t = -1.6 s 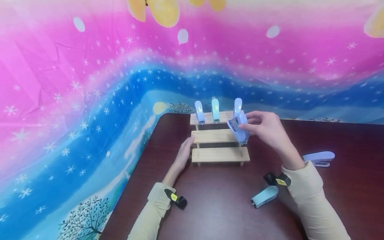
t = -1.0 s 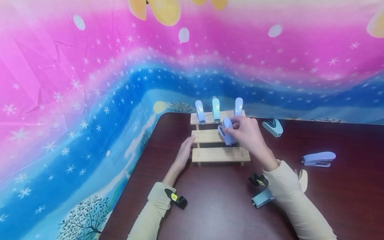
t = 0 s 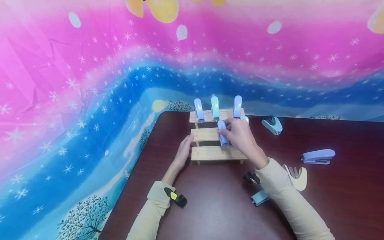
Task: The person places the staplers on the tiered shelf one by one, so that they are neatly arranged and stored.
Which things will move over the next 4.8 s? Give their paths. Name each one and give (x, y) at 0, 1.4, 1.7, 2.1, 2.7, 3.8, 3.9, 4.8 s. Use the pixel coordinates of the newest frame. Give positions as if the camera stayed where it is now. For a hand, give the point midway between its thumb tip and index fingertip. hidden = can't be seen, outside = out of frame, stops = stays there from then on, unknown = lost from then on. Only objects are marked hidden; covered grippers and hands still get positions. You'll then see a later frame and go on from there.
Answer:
light teal stapler: (272, 125) (272, 125) (272, 125) (274, 125) (273, 125) (267, 139) (269, 138) (271, 142)
right hand: (223, 128) (256, 112) (273, 114) (283, 117) (275, 128) (273, 141) (276, 140) (270, 137)

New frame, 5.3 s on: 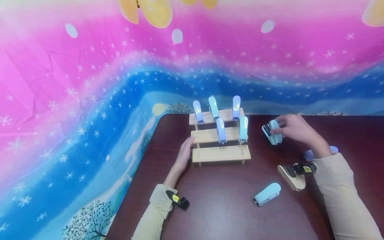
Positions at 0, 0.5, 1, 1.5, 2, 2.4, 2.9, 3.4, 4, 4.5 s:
light teal stapler: (272, 133) (277, 119) (278, 111) (269, 108) (247, 108) (226, 113) (212, 126) (211, 129) (207, 133) (204, 132)
right hand: (274, 127) (282, 111) (284, 102) (276, 98) (253, 98) (229, 105) (215, 118) (212, 122) (206, 129) (205, 130)

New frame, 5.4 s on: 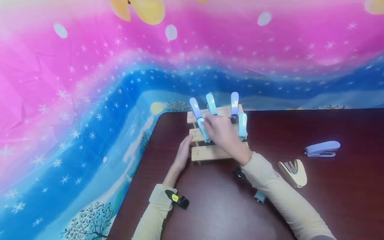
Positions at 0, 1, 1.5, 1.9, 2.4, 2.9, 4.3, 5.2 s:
light teal stapler: (260, 197) (260, 197) (260, 197) (260, 197) (256, 189) (240, 173) (252, 165) (253, 155)
right hand: (206, 121) (240, 157) (243, 182) (248, 186) (261, 185) (242, 166) (254, 160) (255, 149)

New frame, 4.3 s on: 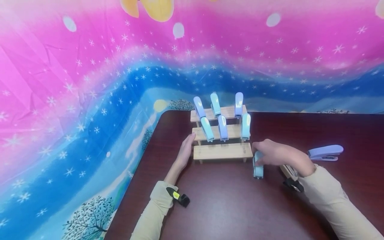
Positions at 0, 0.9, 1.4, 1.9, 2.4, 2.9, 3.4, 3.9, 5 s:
light teal stapler: (259, 165) (262, 155) (263, 153) (258, 154) (258, 153) (255, 151) (254, 150) (255, 150) (248, 151)
right hand: (256, 161) (258, 150) (261, 148) (256, 149) (255, 149) (253, 147) (251, 145) (251, 145) (247, 145)

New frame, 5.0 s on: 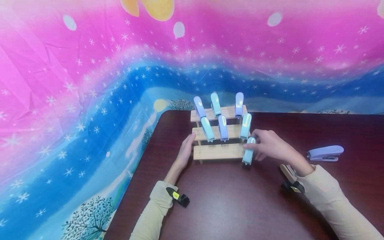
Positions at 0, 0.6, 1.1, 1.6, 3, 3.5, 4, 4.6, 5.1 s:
cream stapler: (289, 174) (289, 174) (289, 174) (289, 174) (289, 174) (301, 178) (288, 167) (274, 156) (274, 156)
right hand: (248, 145) (247, 146) (246, 145) (246, 144) (275, 162) (288, 171) unknown

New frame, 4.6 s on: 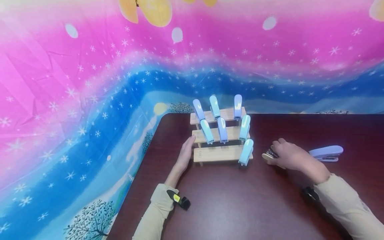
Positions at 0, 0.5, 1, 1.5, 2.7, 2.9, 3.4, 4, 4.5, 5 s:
cream stapler: (272, 157) (272, 157) (271, 157) (271, 156) (272, 139) (275, 136) (281, 133) (277, 133) (263, 131) (252, 136)
right hand: (274, 159) (272, 158) (272, 158) (271, 158) (273, 140) (273, 135) (280, 130) (281, 125) (263, 125) (250, 131)

